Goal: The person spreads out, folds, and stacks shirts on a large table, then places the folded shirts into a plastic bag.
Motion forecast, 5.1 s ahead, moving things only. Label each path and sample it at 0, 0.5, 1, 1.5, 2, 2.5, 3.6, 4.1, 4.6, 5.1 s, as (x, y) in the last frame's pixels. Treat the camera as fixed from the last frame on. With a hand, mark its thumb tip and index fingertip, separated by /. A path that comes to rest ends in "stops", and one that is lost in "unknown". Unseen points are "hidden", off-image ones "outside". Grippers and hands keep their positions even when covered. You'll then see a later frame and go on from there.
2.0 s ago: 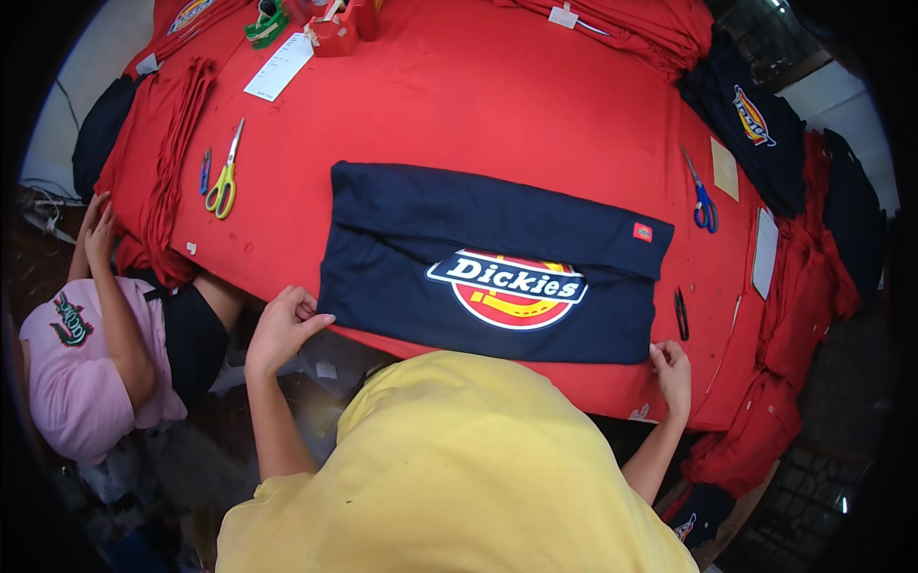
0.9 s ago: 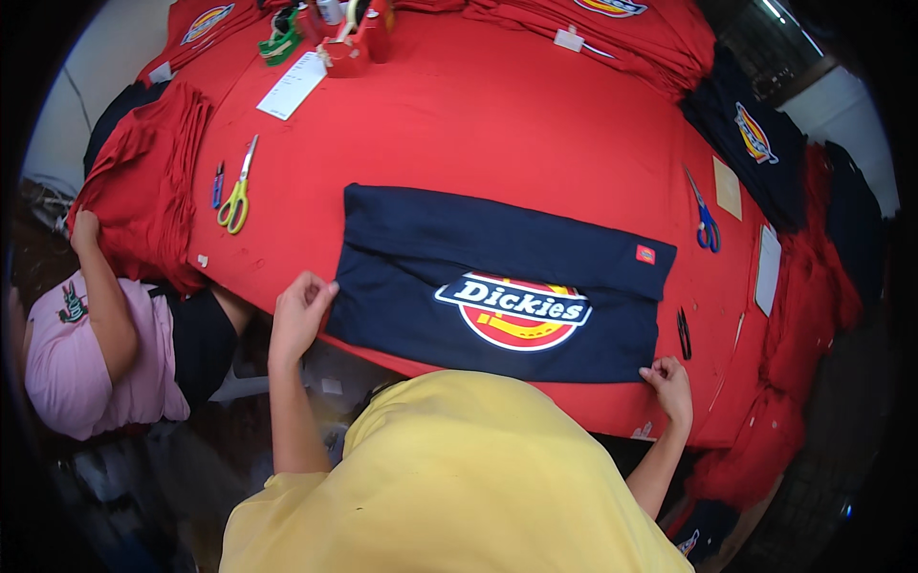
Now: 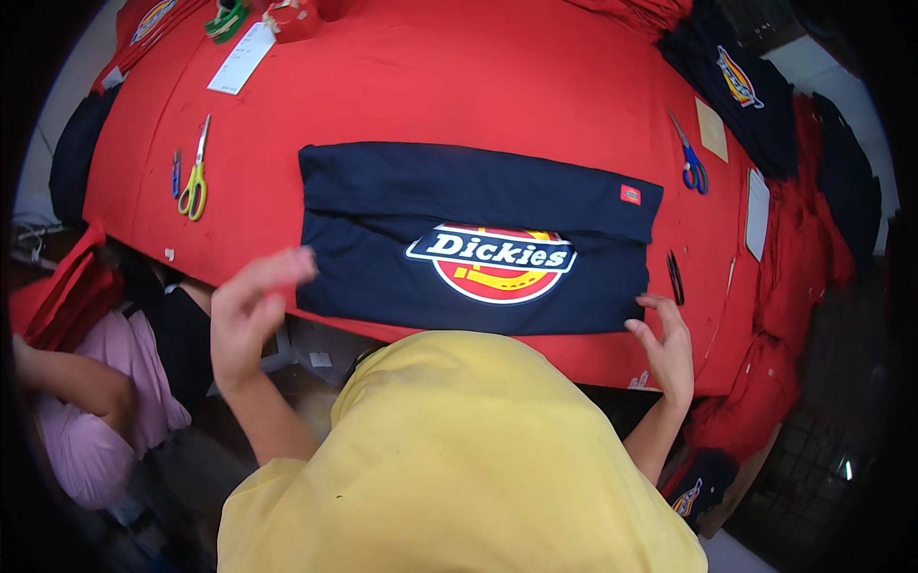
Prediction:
navy Dickies T-shirt: (479, 239) (479, 239) (479, 239) (491, 233) (526, 341) (568, 317) (738, 85) stops
blue-handled scissors: (690, 159) (690, 159) (690, 159) (690, 159) (690, 159) (690, 159) (690, 159) (685, 152) (758, 213) (750, 213)
left hand: (283, 300)/(302, 278) (353, 467)/(389, 393) (387, 397)/(413, 362) (289, 230)/(283, 230) (89, 332)/(86, 310) (381, 20)/(380, 23) (316, 498)/(300, 500) (371, 464)/(357, 461) (535, 214)/(517, 181) (552, 201)/(525, 172)
right hand: (625, 328)/(642, 305) (611, 490)/(563, 425) (551, 372)/(526, 344) (674, 284)/(669, 280) (796, 374)/(795, 366) (801, 275)/(799, 267) (687, 186)/(696, 167) (668, 180)/(689, 153) (739, 219)/(757, 214) (731, 222)/(747, 215)

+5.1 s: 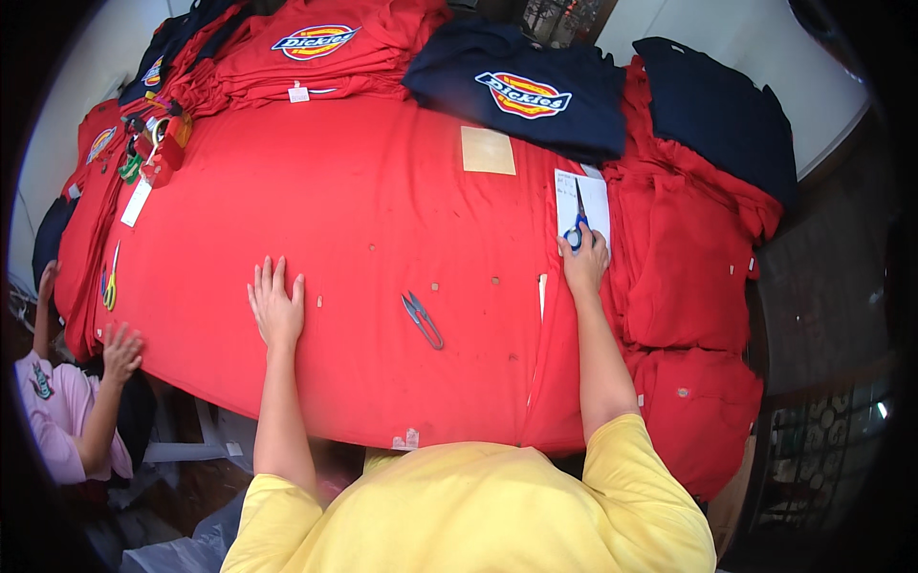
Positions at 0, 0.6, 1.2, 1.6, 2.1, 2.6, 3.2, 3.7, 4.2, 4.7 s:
navy Dickies T-shirt: (521, 92) (521, 92) (521, 92) (521, 92) (517, 90) outside (329, 57) (315, 281) stops
stack of navy T-shirts: hidden hidden hidden hidden hidden (483, 56) (388, 129) (329, 158) (344, 135) (344, 135)
navy Dickies T-shirt: hidden hidden hidden hidden hidden (501, 78) (501, 78) (501, 78) (511, 94) (525, 93)
black thread snips: (423, 319) (401, 322) (577, 199) stops
left hand: (298, 279)/(278, 261) (299, 281)/(279, 262) (300, 282)/(281, 263) (296, 287)/(278, 266) (293, 291)/(276, 271) (497, 148)/(500, 142) (171, 155)/(197, 125) (219, 392)/(221, 380) (210, 350)/(189, 342) (200, 341)/(202, 355)
right hand: (559, 241)/(583, 224) (426, 343)/(412, 318) (573, 211)/(583, 202) (592, 149)/(597, 170) (600, 115)/(591, 129) outside outside (489, 253)/(476, 271) (589, 141)/(599, 148) (604, 131)/(615, 131)

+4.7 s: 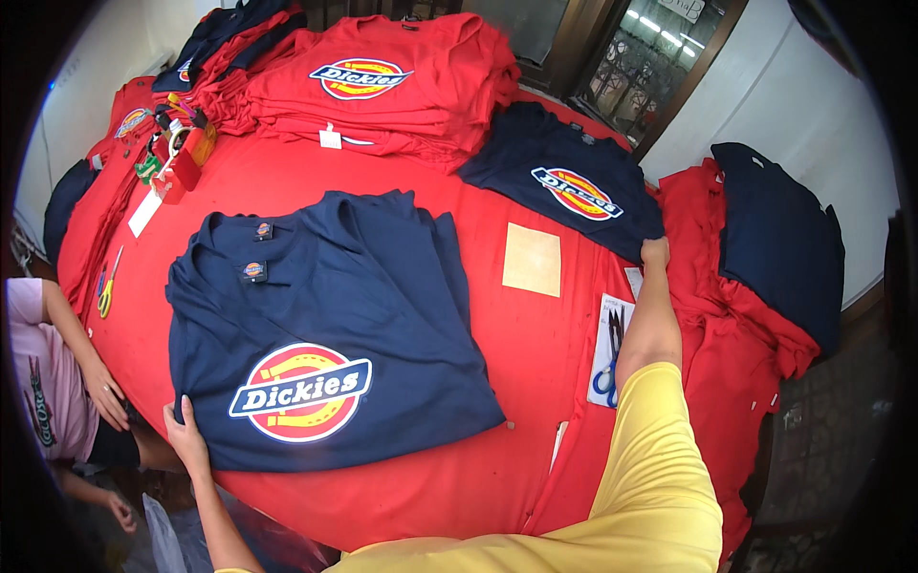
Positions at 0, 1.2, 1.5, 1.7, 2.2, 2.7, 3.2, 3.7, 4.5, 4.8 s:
navy Dickies T-shirt: (571, 183) (668, 527) (458, 170) (253, 135) (314, 345) stops
navy Dickies T-shirt: hidden (547, 193) (547, 193) (547, 193) (547, 193) (547, 193) (547, 181) (602, 116) (526, 352) (218, 260)
left hand: (181, 399)/(182, 408) (512, 532)/(512, 507) (94, 269)/(93, 255) unknown
right hand: (646, 236)/(656, 236) (885, 301)/(886, 264) unknown

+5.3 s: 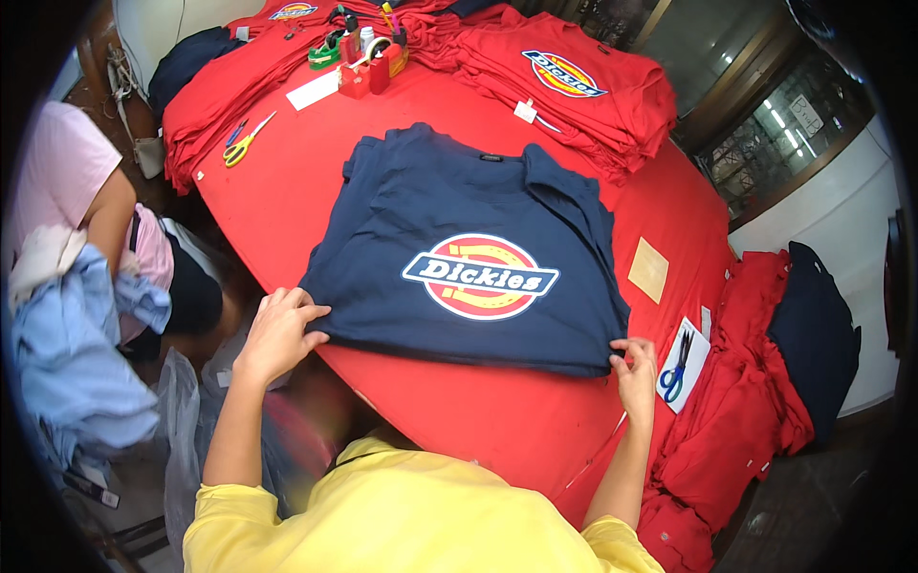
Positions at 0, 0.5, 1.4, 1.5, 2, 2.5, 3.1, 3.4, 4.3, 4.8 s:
left hand: (319, 327)/(322, 308) (421, 165)/(408, 141) (399, 190)/(374, 151) (362, 211)/(324, 184) (386, 219)/(357, 187) (373, 203)/(364, 190) (371, 202)/(364, 191) (347, 243)/(323, 230) (337, 258)/(346, 240) (325, 262)/(345, 245)
right hand: (620, 356)/(621, 344) (529, 193)/(536, 178) (599, 263)/(611, 257) (606, 310)/(627, 299) (605, 337)/(613, 333) (603, 333)/(611, 334) (600, 333)/(613, 335) (603, 328)/(603, 330) (604, 332)/(612, 334) (606, 334)/(610, 333)

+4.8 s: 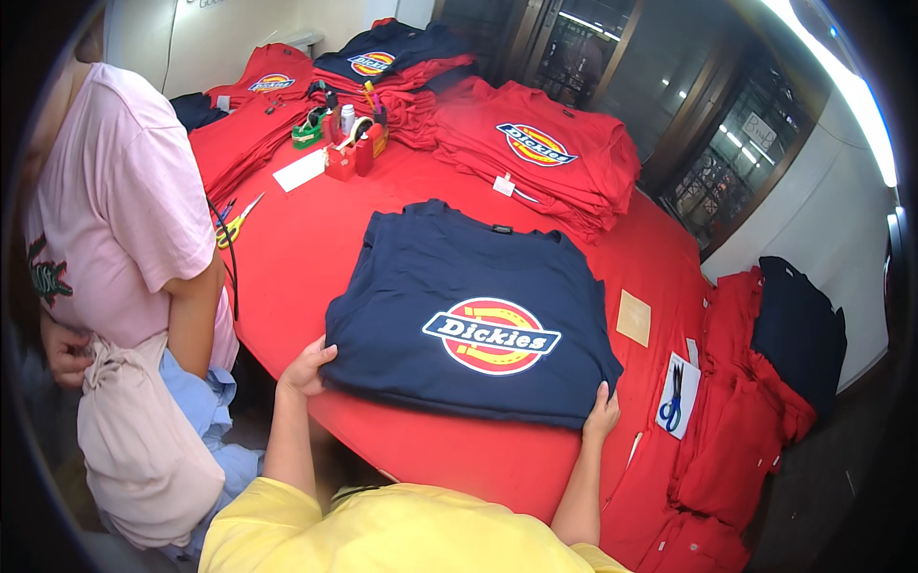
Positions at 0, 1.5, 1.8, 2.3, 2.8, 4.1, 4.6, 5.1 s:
navy Dickies T-shirt: (478, 318) (469, 324) (470, 325) (469, 325) (468, 326) (466, 328) (481, 324) (494, 339)
left hand: (336, 348)/(350, 329) (343, 350)/(348, 334) (341, 353)/(343, 340) (345, 352)/(346, 337) (345, 352)/(346, 337) (343, 353)/(345, 336) (335, 348)/(335, 328) (379, 356)/(369, 338)
right hand: (605, 383)/(608, 381) (611, 381)/(617, 374) (610, 381)/(615, 375) (612, 382)/(619, 374) (611, 381)/(618, 374) (609, 381)/(619, 374) (604, 382)/(610, 377) (651, 402)/(658, 384)

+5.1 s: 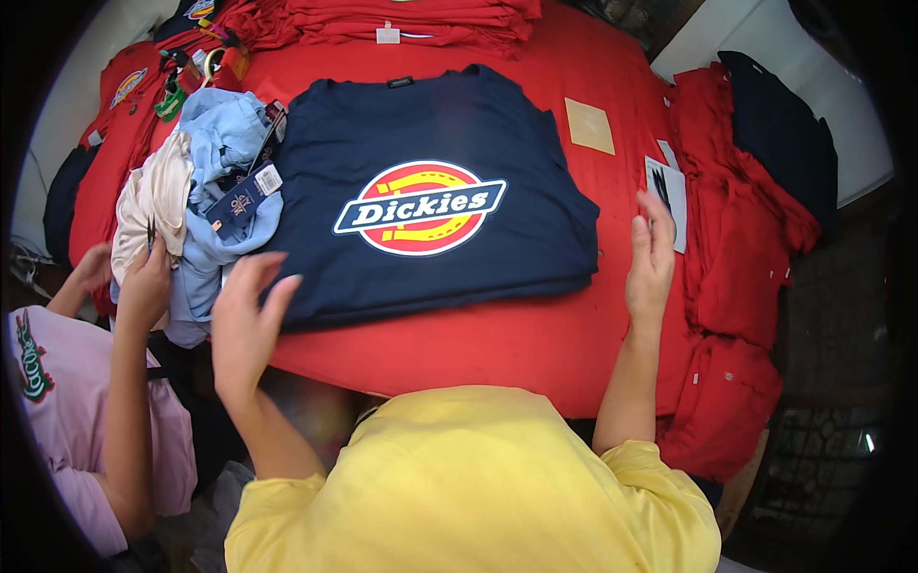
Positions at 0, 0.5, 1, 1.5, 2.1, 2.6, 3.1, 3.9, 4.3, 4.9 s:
navy Dickies T-shirt: (419, 198) (419, 198) (427, 204) (438, 216) (432, 214) (426, 215) (420, 213) (423, 210) (421, 209) (416, 209)
left hand: (291, 280)/(276, 265) (360, 183)/(344, 152) (493, 266)/(491, 215) (557, 194)/(537, 214) (526, 176)/(516, 165) (530, 184)/(519, 186) (519, 203)/(514, 190) (533, 246)/(530, 225) (529, 230)/(516, 204) (528, 251)/(518, 218)
right hand: (639, 220)/(641, 196) (502, 176)/(506, 152) (590, 274)/(587, 261) (581, 268)/(598, 244) (573, 268)/(575, 258) (561, 262)/(563, 258) (560, 245)/(564, 237) (565, 234)/(568, 228) (563, 243)/(566, 237) (574, 216)/(578, 215)

